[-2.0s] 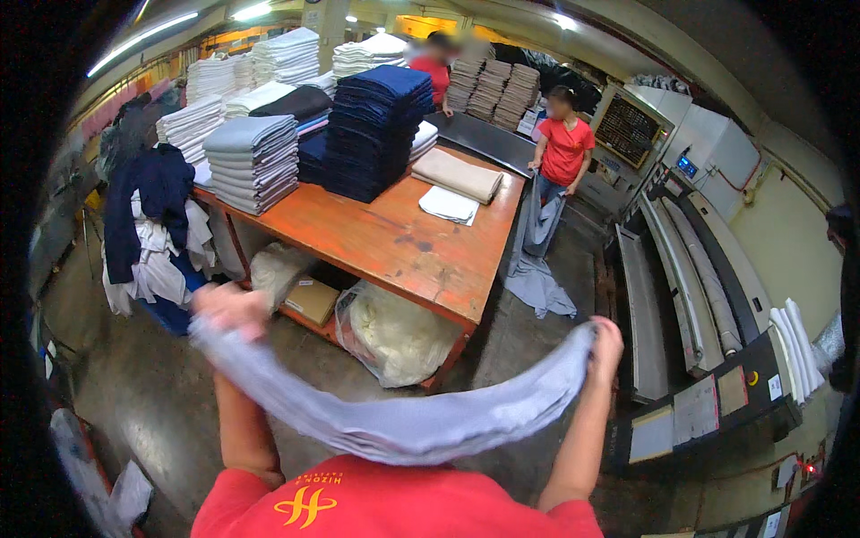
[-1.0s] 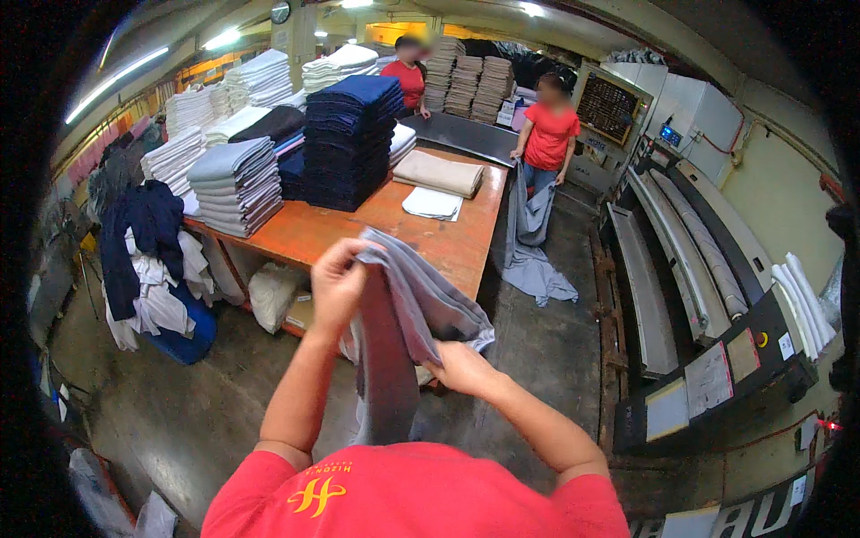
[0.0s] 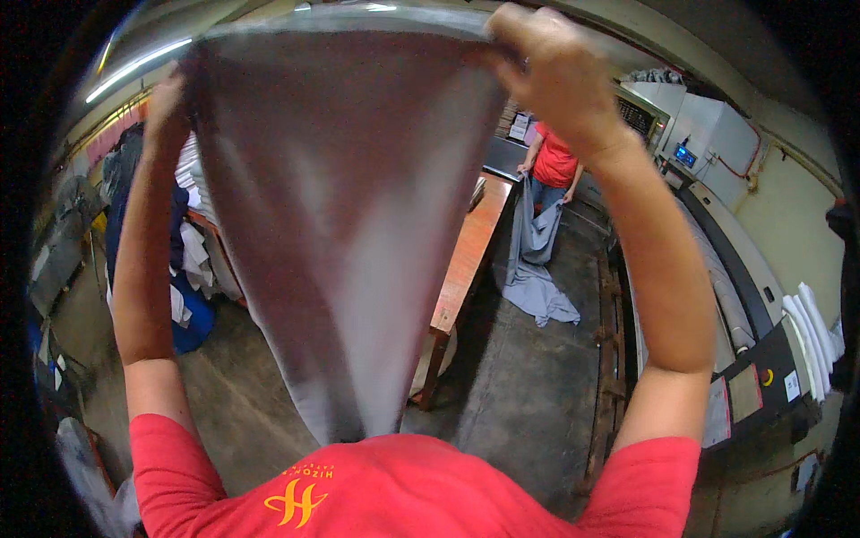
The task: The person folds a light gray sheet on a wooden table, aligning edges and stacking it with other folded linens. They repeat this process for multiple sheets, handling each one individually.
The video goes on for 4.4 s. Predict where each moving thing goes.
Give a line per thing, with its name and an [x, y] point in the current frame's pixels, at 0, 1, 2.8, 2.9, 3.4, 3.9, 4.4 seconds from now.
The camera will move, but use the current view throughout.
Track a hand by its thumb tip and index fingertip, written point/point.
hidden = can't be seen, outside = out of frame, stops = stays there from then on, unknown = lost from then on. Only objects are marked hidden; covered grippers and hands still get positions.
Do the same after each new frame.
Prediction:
light gray sheet: [349, 215] [427, 167] [420, 266] stops
left hand: [192, 56]/[203, 54] [402, 69]/[406, 69] [374, 269]/[372, 275] [381, 257]/[380, 263] [384, 251]/[383, 254] [386, 256]/[383, 264] [346, 316]/[336, 310]
right hand: [477, 56]/[501, 32] [510, 95]/[515, 86] [455, 319]/[462, 319] [454, 316]/[459, 320] [461, 318]/[462, 324] [458, 313]/[459, 321] [459, 324]/[465, 329]

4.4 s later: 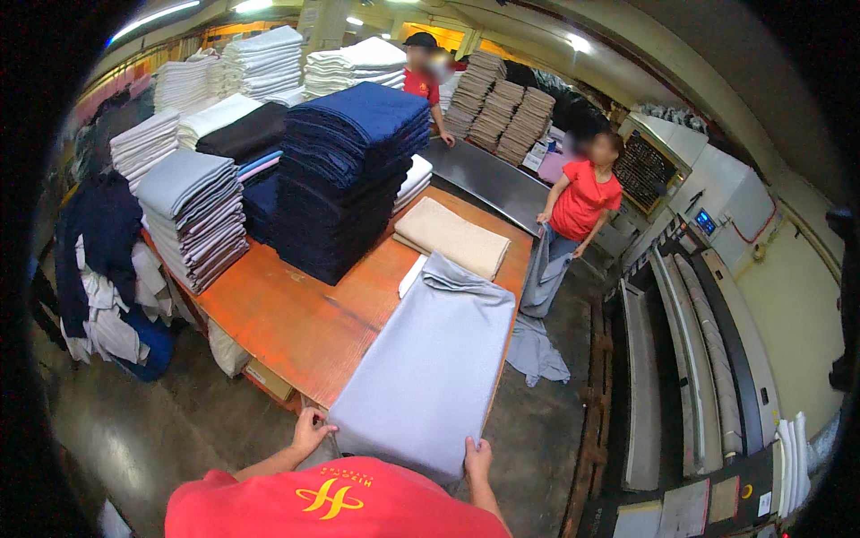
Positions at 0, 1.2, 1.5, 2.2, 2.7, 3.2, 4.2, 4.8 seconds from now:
light gray sheet: [430, 366] [422, 389] [413, 410] [543, 405] [515, 174] [423, 330] [399, 379] [396, 385]
left hand: [335, 429]/[322, 419] [337, 429]/[331, 428] [333, 435]/[321, 441] [406, 49]/[437, 55] outside/[458, 11] [338, 366]/[336, 368] [339, 410]/[331, 410] [324, 419]/[326, 418]
right hand: [468, 439]/[473, 441] [445, 482]/[444, 478] [465, 483]/[460, 477] [748, 427]/[735, 395] [683, 126]/[661, 125] [478, 412]/[474, 414] [453, 455]/[449, 454] [461, 472]/[455, 465]

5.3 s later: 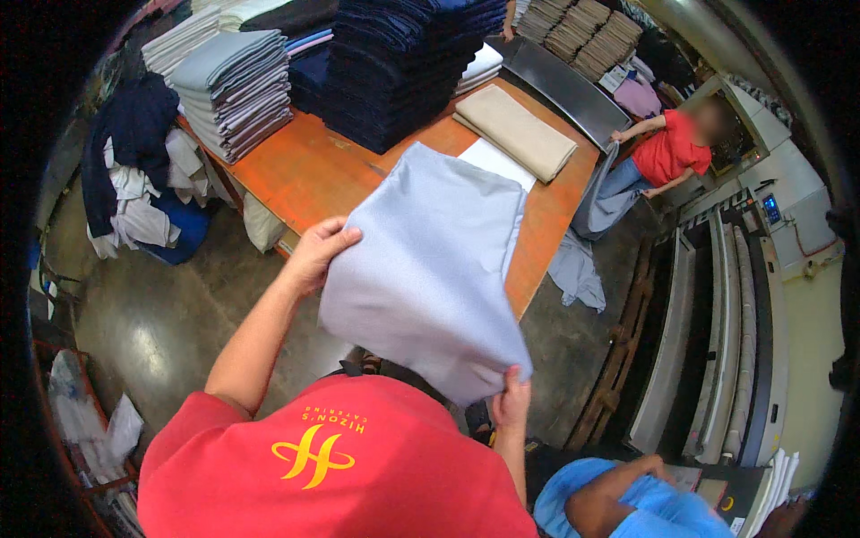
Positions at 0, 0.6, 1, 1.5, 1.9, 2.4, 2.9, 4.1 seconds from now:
light gray sheet: [427, 269] [455, 271] [541, 193] [529, 190] [599, 47] [454, 229] [426, 269] [447, 264]
left hand: [351, 234]/[362, 231] [359, 163]/[360, 160] outside outside unknown
right hand: [512, 367]/[507, 351] [586, 301]/[577, 290] [737, 256]/[726, 232] [789, 161]/[768, 153] unknown

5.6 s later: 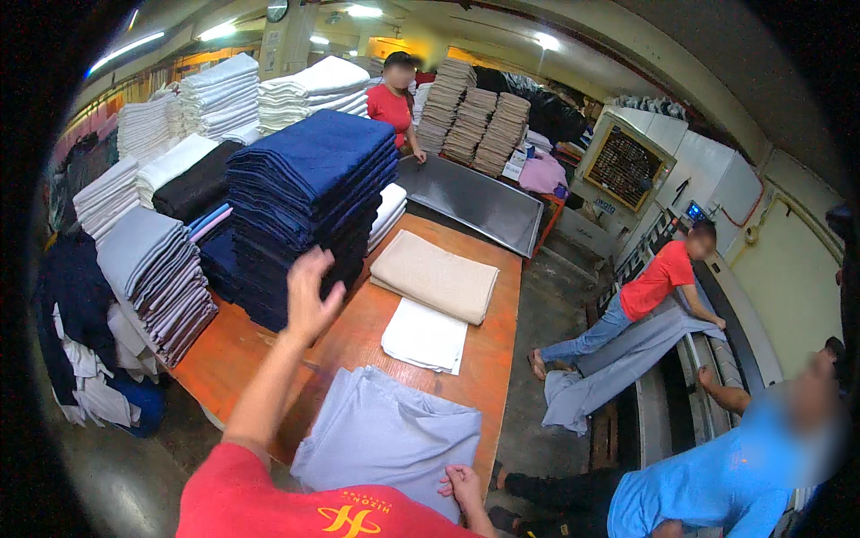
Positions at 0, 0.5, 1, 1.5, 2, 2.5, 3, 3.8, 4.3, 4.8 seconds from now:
light gray sheet: [390, 437] [396, 446] [396, 443] [404, 441] [399, 442] [376, 472] [342, 522] hidden [183, 483] hidden
left hand: [336, 288]/[326, 257] [356, 382]/[353, 374] [380, 376]/[369, 370] [377, 392]/[378, 393] [355, 401]/[356, 401] [346, 422]/[346, 422] [280, 482]/[278, 477] unknown
right hand: [449, 468]/[447, 469] [447, 472]/[446, 474] [408, 449]/[411, 444] [370, 421]/[385, 397] [361, 460]/[361, 441] [346, 497]/[348, 474] outside/[381, 534] outside outside outside

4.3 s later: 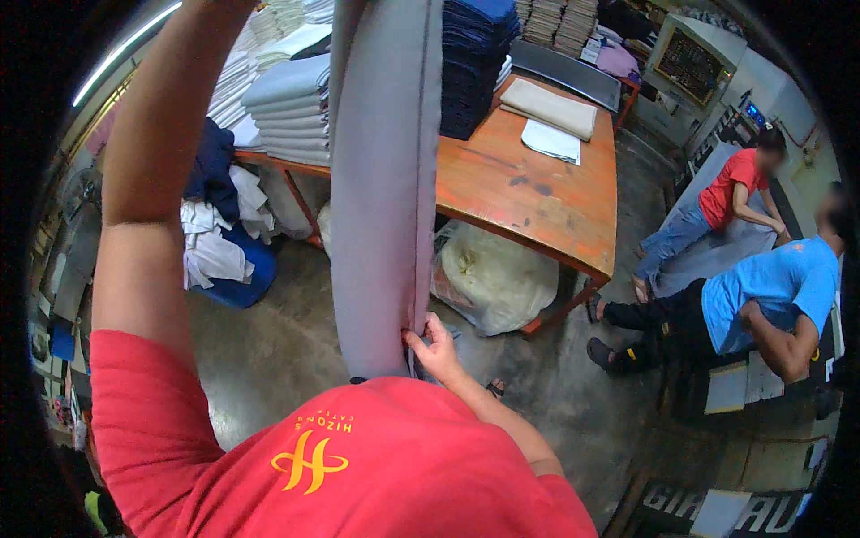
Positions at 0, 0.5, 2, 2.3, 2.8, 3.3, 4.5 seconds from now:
light gray sheet: [383, 195] [376, 194] [271, 304] [301, 263] [351, 205] [510, 249] [428, 406]
right hand: [404, 333]/[410, 318] [454, 307]/[455, 294] [398, 139]/[378, 144] [307, 33]/[296, 36] [444, 0]/[432, 4] [711, 71]/[702, 55] [690, 220]/[687, 212]

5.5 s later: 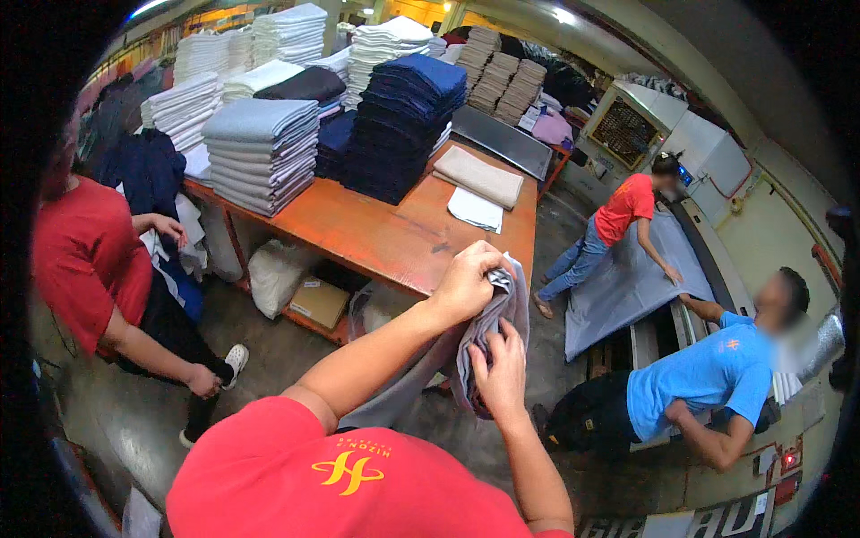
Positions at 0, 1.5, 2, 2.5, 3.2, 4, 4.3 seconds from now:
light gray sheet: [477, 336] [487, 322] [517, 274] [541, 224] [510, 186] [479, 248] [477, 254]
left hand: [487, 277]/[509, 273] [481, 247]/[493, 242] [474, 100]/[490, 88] [539, 31]/[544, 23] [492, 86]/[497, 85] [466, 233]/[471, 216] [429, 277]/[433, 258]
right hand: [479, 348]/[494, 334] [550, 374]/[557, 370] [639, 236]/[651, 223] [689, 147]/[696, 133] [600, 142]/[604, 137] [509, 249]/[518, 236] [490, 322]/[496, 310]

